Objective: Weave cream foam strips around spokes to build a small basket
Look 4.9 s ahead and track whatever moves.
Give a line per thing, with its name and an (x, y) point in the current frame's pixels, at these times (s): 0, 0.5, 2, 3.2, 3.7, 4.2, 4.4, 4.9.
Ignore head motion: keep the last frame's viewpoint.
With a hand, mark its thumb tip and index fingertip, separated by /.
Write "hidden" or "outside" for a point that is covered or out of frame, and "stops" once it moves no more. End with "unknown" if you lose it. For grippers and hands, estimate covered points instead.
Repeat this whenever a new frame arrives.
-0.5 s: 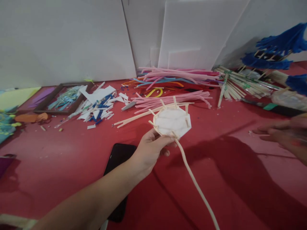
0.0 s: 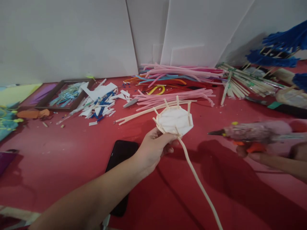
small white basket base with stick spokes: (174, 120) (174, 120) (174, 119) (174, 120) (169, 118) (167, 118) (170, 118) (177, 121)
pink hot glue gun: (264, 134) (251, 166) (243, 158) (248, 148) (240, 132) (234, 121) (234, 120) (237, 122)
left hand: (177, 135)/(174, 135) (178, 136)/(173, 134) (182, 135)/(173, 130) (182, 135)/(173, 132) (174, 132)/(169, 132) (174, 131)/(168, 131) (175, 133)/(170, 133) (182, 138)/(175, 134)
right hand: (244, 153)/(274, 166) (230, 159)/(223, 148) (233, 154)/(232, 157) (243, 151)/(245, 158) unknown

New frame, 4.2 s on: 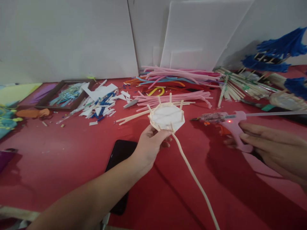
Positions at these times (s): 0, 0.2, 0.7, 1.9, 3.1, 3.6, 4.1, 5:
small white basket base with stick spokes: (167, 118) (169, 118) (177, 121) (189, 132) (196, 129) (196, 129) (195, 131) (190, 129)
long cream foam strip: (196, 179) (197, 181) (197, 184) (205, 148) (207, 147) (207, 149) (204, 151) (206, 148)
left hand: (174, 131)/(168, 130) (174, 132)/(170, 132) (182, 138)/(175, 134) (192, 152)/(190, 139) (200, 142)/(189, 139) (208, 159)/(196, 141) (211, 160)/(197, 147) (202, 147)/(192, 140)
right hand: (242, 137)/(237, 133) (238, 131)/(236, 130) (200, 163)/(191, 151) (211, 148)/(204, 148) (204, 150)/(202, 146) (204, 151)/(202, 147) (204, 153)/(200, 151) (204, 148)/(199, 146)

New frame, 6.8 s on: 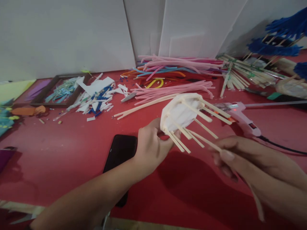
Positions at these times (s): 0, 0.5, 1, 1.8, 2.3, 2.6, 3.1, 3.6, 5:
small white basket base with stick spokes: (182, 113) (187, 123) (191, 120) (191, 121) (194, 122) (195, 122) (194, 125) (188, 124) (200, 127)
long cream foam strip: (221, 151) (194, 160) (221, 185) (232, 188) (231, 190) (232, 191) (235, 192) (235, 193) (238, 195)
left hand: (183, 133)/(174, 127) (203, 148)/(188, 141) (200, 144)/(185, 141) (211, 145)/(192, 139) (208, 146)/(196, 141) (197, 145)/(193, 145) (206, 152)/(198, 144) (206, 144)/(193, 137) (206, 156)/(195, 149)
right hand: (214, 150)/(210, 155) (203, 162)/(195, 171) (198, 161)/(192, 167) (204, 150)/(201, 157) (200, 149)/(205, 157) (195, 143)/(204, 156) (202, 141)/(210, 155) (206, 143)/(198, 142) (203, 142)/(210, 155)

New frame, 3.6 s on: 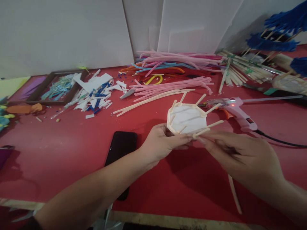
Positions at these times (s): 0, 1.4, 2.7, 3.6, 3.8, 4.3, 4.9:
small white basket base with stick spokes: (187, 119) (199, 122) (194, 128) (192, 123) (193, 121) stops
long cream foam strip: (232, 183) (234, 184) (198, 146) (200, 142) (201, 139) (199, 141) (203, 137)
left hand: (204, 138)/(192, 132) (205, 149)/(194, 143) (205, 146)/(193, 143) (204, 142)/(193, 140) (201, 137)/(191, 137) (203, 140)/(187, 128) (201, 143)/(190, 132)
right hand: (204, 137)/(196, 137) (202, 137)/(208, 148) (219, 148)/(195, 153) (210, 138)/(206, 141) (211, 137)/(204, 138) (213, 135)/(205, 138) (211, 136)/(207, 137)

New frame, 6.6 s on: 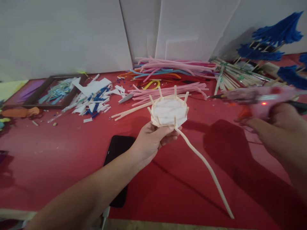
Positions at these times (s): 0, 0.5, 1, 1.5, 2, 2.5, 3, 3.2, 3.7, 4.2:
long cream foam strip: (210, 168) (213, 165) (214, 169) (215, 170) (216, 170) (215, 168) (215, 165) (213, 163) stops
pink hot glue gun: hidden hidden (241, 131) (245, 135) (245, 135) (243, 134) (243, 139) (245, 135) (237, 150) (239, 147)
left hand: (177, 126)/(173, 125) (180, 126)/(173, 123) (183, 126)/(173, 120) (183, 128)/(174, 121) (184, 127)/(175, 120) (182, 127)/(173, 122) (180, 126)/(173, 121) (179, 125)/(173, 119) stops

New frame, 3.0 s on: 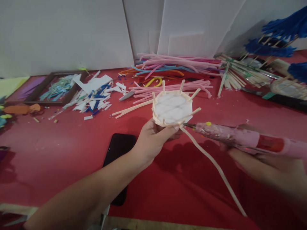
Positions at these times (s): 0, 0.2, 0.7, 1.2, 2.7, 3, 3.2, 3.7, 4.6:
small white basket base with stick spokes: (173, 108) (171, 107) (171, 107) (171, 107) (168, 107) (169, 107) (172, 109) (179, 115) (190, 125)
long cream foam strip: (218, 167) (217, 164) (218, 165) (217, 163) (214, 159) (216, 160) (220, 166) (211, 138) (215, 142)
pink hot glue gun: (249, 139) (252, 136) (242, 151) (245, 147) (241, 108) (238, 111) (235, 114) stops
left hand: (183, 125)/(175, 120) (182, 124)/(175, 118) (181, 123)/(175, 118) (181, 124)/(175, 116) (177, 122)/(172, 119) (180, 123)/(173, 120) (183, 126)/(175, 121) (192, 132)/(180, 126) (200, 143)/(192, 139)
right hand: (228, 142)/(226, 146) (228, 141)/(225, 142) (230, 146)/(222, 142) (234, 145)/(228, 143) (230, 118)/(254, 126) unknown

